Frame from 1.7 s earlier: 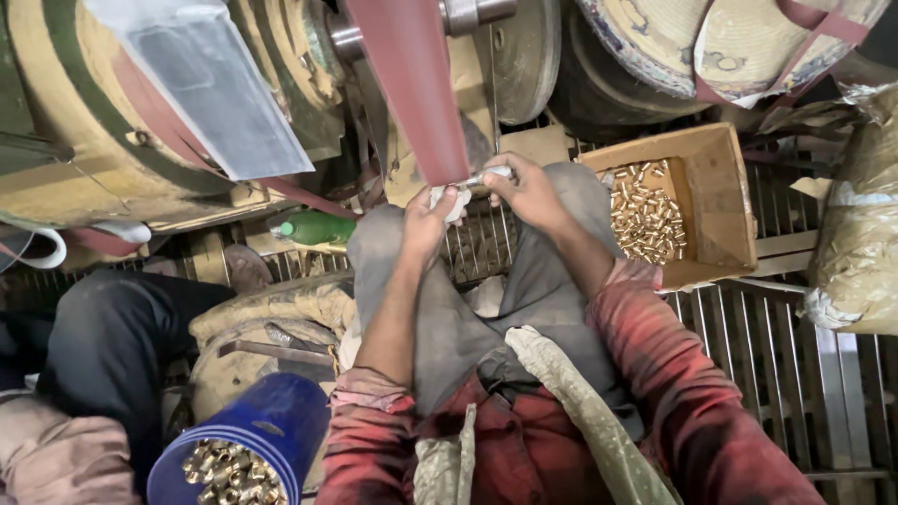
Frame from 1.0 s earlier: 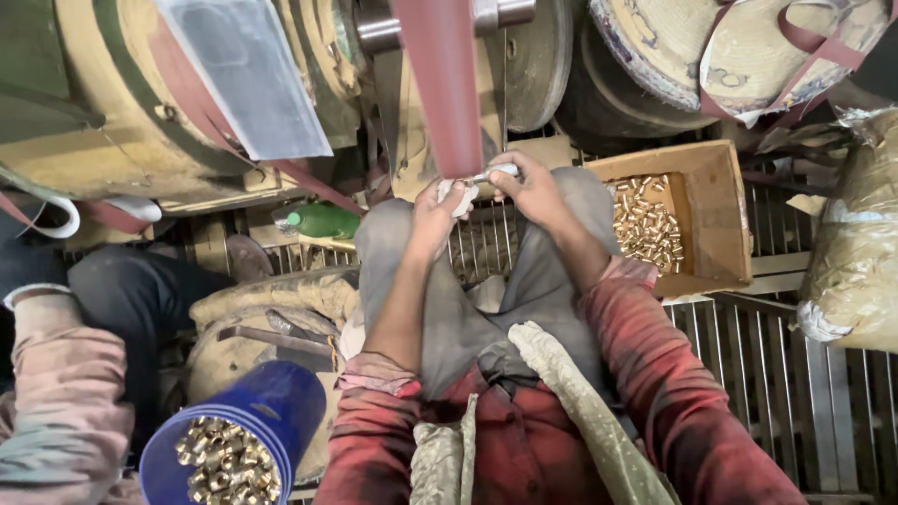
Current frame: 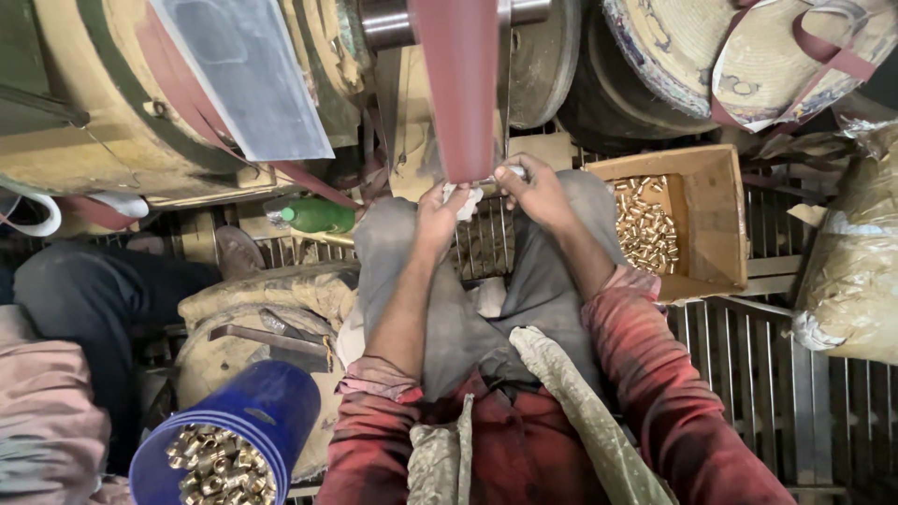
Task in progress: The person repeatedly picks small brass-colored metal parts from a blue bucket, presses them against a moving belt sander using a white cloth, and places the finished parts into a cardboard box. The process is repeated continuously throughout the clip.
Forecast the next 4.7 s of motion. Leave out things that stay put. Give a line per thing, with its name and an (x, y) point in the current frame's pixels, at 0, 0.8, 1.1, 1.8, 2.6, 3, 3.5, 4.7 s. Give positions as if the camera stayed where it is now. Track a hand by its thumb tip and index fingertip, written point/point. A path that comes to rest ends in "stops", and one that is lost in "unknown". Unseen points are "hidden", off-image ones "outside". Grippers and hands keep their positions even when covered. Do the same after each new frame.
white cloth: (467, 203) (459, 210) (466, 202) (466, 198) (459, 221) (461, 203) (464, 200) (451, 251)
metal holder rod: (509, 173) (509, 191) (508, 175) (504, 172) (512, 203) (505, 179) (512, 170) (507, 261)
small brass fitting: (478, 182) (473, 196) (475, 183) (477, 195) (478, 209) (475, 186) (480, 182) (473, 248)
left hand: (467, 184)/(473, 179) (463, 206)/(466, 190) (468, 188)/(472, 180) (468, 180)/(474, 171) (474, 222)/(470, 203) (466, 192)/(471, 186) (469, 183)/(474, 174) (461, 253)/(467, 229)
right hand: (497, 170)/(498, 173) (504, 202)/(504, 182) (498, 180)/(500, 171) (502, 154)/(495, 171) (505, 209)/(501, 199) (495, 185)/(498, 173) (497, 164)/(495, 170) (487, 271)/(494, 246)

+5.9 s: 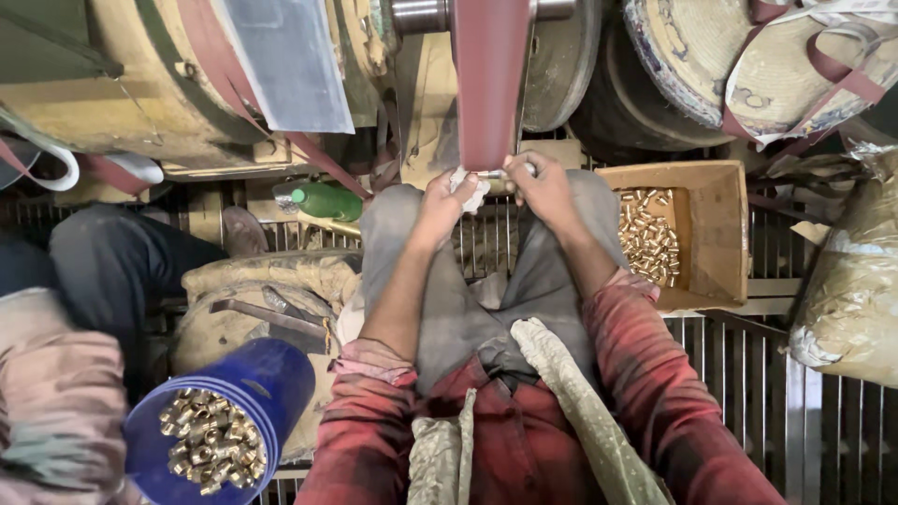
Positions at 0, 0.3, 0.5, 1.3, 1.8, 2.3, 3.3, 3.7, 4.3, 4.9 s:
white cloth: (470, 191) (471, 225) (442, 241) (227, 383) (175, 401) (398, 309) (441, 294) (361, 258) (354, 293) (465, 232)
metal holder rod: (521, 170) (507, 229) (538, 246) (672, 239) (585, 254) (457, 276) (514, 257) (534, 250) (543, 245) (521, 223)
small brass fitting: (487, 174) (495, 210) (539, 215) hidden hidden hidden hidden hidden hidden hidden
small brass fitting: hidden hidden hidden hidden hidden (410, 276) (494, 245) (524, 234) (521, 228) (488, 225)
left hand: (476, 174)/(484, 170) (474, 218)/(484, 209) (444, 237)/(455, 223) (240, 376)/(222, 365) (185, 385)/(168, 384) (399, 295)/(412, 275) (466, 304)/(463, 290) (369, 252)/(344, 242) (367, 291)/(350, 270) (479, 231)/(481, 220)
right hand: (508, 161)/(506, 171) (502, 223)/(499, 229) (540, 236)/(527, 230) (641, 242)/(645, 252) (585, 210)/(594, 207) (445, 295)/(444, 262) (457, 324)/(433, 282) (515, 252)/(509, 229) (531, 252)/(529, 232) (512, 236)/(512, 212)

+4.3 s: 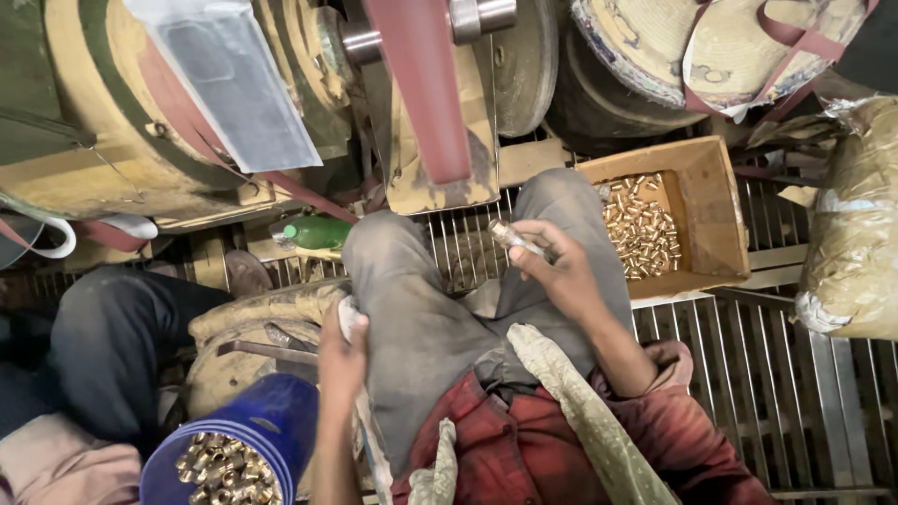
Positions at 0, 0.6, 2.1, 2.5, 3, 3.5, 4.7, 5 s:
white cloth: (348, 317) (448, 242) (446, 218) (453, 206) (456, 202) (450, 217) (455, 201) (453, 213)
metal holder rod: (523, 244) (501, 225) (487, 201) (494, 177) (497, 169) (496, 192) (490, 174) (491, 184)
small brass fitting: (500, 230) (469, 232) (465, 204) (464, 187) (464, 194) stops
left hand: (360, 313)/(341, 295) (461, 239)/(463, 228) (453, 210)/(454, 201) (454, 192)/(459, 188) (456, 186)/(459, 177) (455, 212)/(455, 197) (456, 185)/(459, 177) (455, 201)/(457, 192)
right hand: (512, 253)/(509, 233) (493, 240)/(491, 216) (494, 190)/(492, 200) (488, 178)/(487, 178) (482, 168)/(484, 173) (493, 201)/(491, 185) (488, 152)/(487, 174) (487, 190)/(487, 177)

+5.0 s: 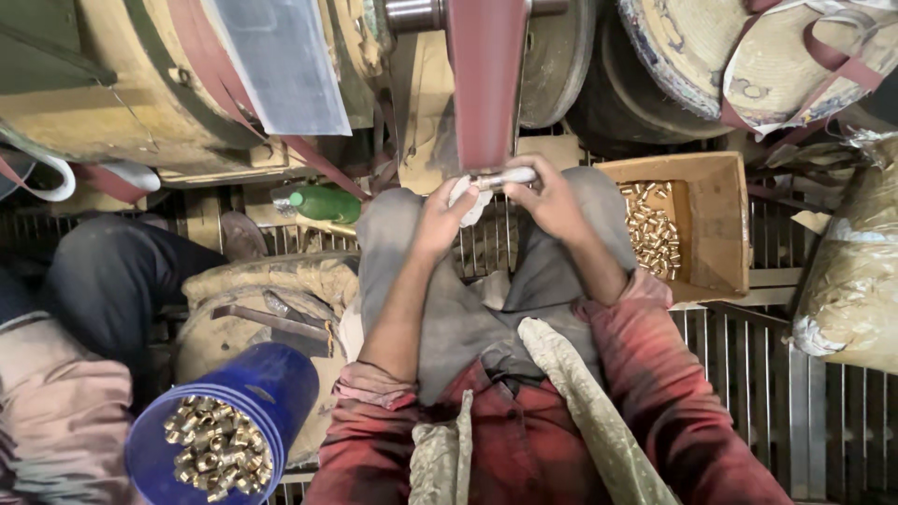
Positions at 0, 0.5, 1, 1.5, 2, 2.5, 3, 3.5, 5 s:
white cloth: (470, 199) (474, 190) (474, 189) (470, 233) (195, 385) (228, 384) (346, 316) (450, 266) (472, 191)
metal holder rod: (514, 175) (518, 165) (516, 166) (513, 238) (694, 230) (688, 203) (470, 275) (489, 262) (518, 168)
small brass fitting: (483, 182) (487, 173) (490, 198) (493, 228) hidden hidden hidden hidden hidden
small brass fitting: hidden hidden hidden hidden hidden hidden (340, 290) (472, 248) (485, 172)
left hand: (475, 188)/(477, 179) (476, 176)/(481, 166) (477, 172)/(481, 163) (487, 235)/(487, 208) (211, 373)/(206, 366) (234, 379)/(219, 377) (327, 303)/(332, 289) (464, 256)/(464, 241) (478, 177)/(482, 173)
right hand: (509, 181)/(510, 167) (506, 170)/(508, 160) (510, 156)/(508, 166) (498, 247)/(506, 219) (682, 213)/(688, 209) (673, 208)/(677, 205) (464, 291)/(461, 262) (491, 266)/(477, 268) (508, 171)/(507, 168)

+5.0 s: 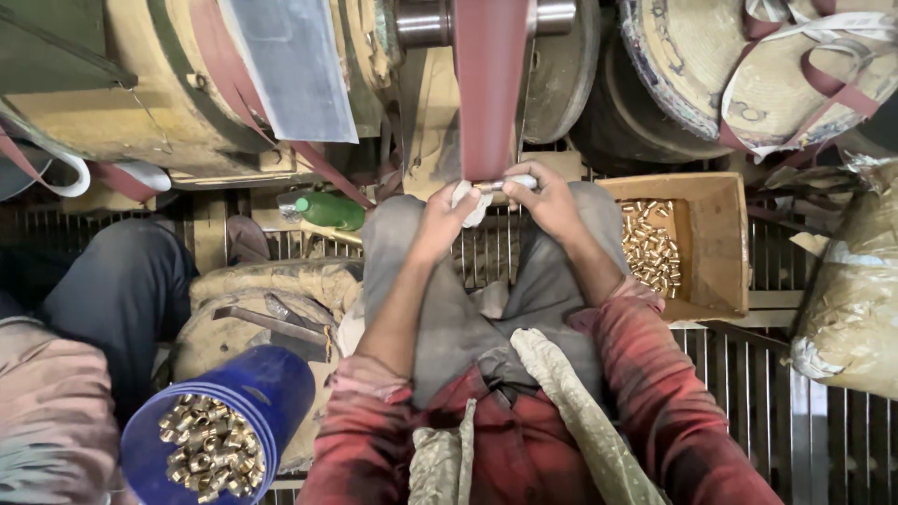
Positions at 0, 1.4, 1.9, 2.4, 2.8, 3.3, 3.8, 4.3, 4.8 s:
white cloth: (471, 203) (468, 214) (473, 204) (473, 202) (467, 215) (475, 201) (475, 197) (471, 207) (378, 274)
metal holder rod: (518, 182) (517, 197) (519, 179) (515, 178) (515, 197) (519, 178) (515, 179) (508, 192) (657, 215)
small brass fitting: (485, 185) (484, 200) (488, 187) (490, 186) (482, 200) (487, 185) (495, 183) (486, 190) (653, 201)
left hand: (478, 190)/(483, 186) (477, 209)/(475, 194) (478, 190)/(480, 183) (479, 187)/(482, 181) (475, 207)/(474, 195) (480, 189)/(483, 180) (483, 181)/(488, 173) (480, 195)/(484, 188) (384, 273)/(376, 252)
right hand: (508, 185)/(507, 182) (508, 204)/(510, 188) (507, 178)/(507, 177) (512, 162)/(507, 177) (508, 198)/(508, 189) (507, 176)/(507, 172) (516, 161)/(506, 169) (514, 168)/(508, 192) (648, 219)/(646, 222)

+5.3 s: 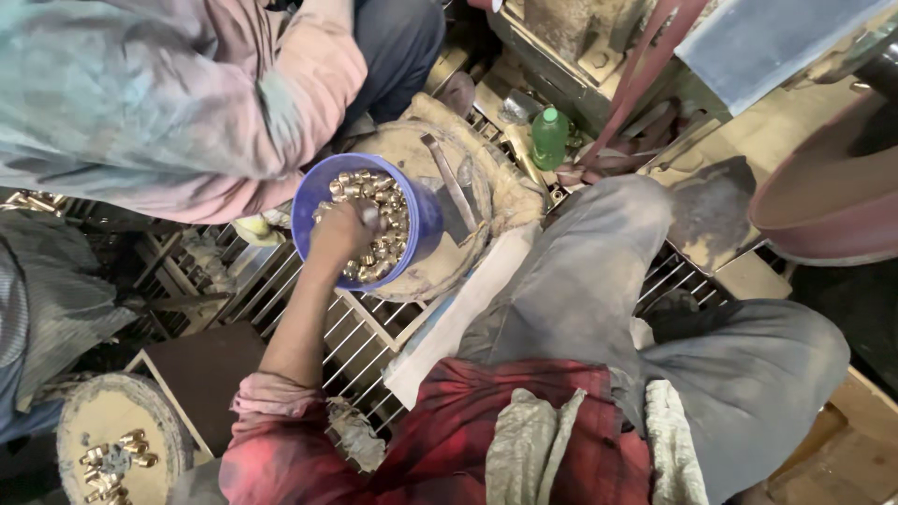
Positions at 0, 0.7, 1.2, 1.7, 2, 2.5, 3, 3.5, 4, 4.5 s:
white cloth: (369, 215) (481, 219) (581, 278) (581, 268) (581, 234) (677, 275) (699, 252) (702, 249) (693, 253) (700, 255)
metal holder rod: (841, 405) (802, 378) (626, 302) (604, 295) (703, 319) (740, 312) (762, 274) (764, 270) (755, 283) (769, 274)
small brass fitting: hidden (517, 229) (597, 286) (592, 285) (676, 288) (707, 282) (730, 252) (731, 248) (724, 258) (732, 253)
left hand: (380, 228)/(371, 216) (493, 240)/(501, 211) (583, 298)/(605, 272) (584, 283)/(604, 265) (581, 251)/(589, 212) (696, 287)/(700, 271) (719, 246)/(719, 246) (727, 243)/(733, 242) (712, 249)/(711, 250) (723, 246)/(728, 249)
right hand: (803, 440)/(792, 443) (777, 368)/(798, 353) (615, 310)/(623, 293) (613, 295)/(599, 292) (690, 319)/(696, 303) (719, 309)/(735, 293) (750, 265)/(752, 261) (754, 261)/(755, 257) (751, 278)/(752, 271) (766, 258)/(754, 258)

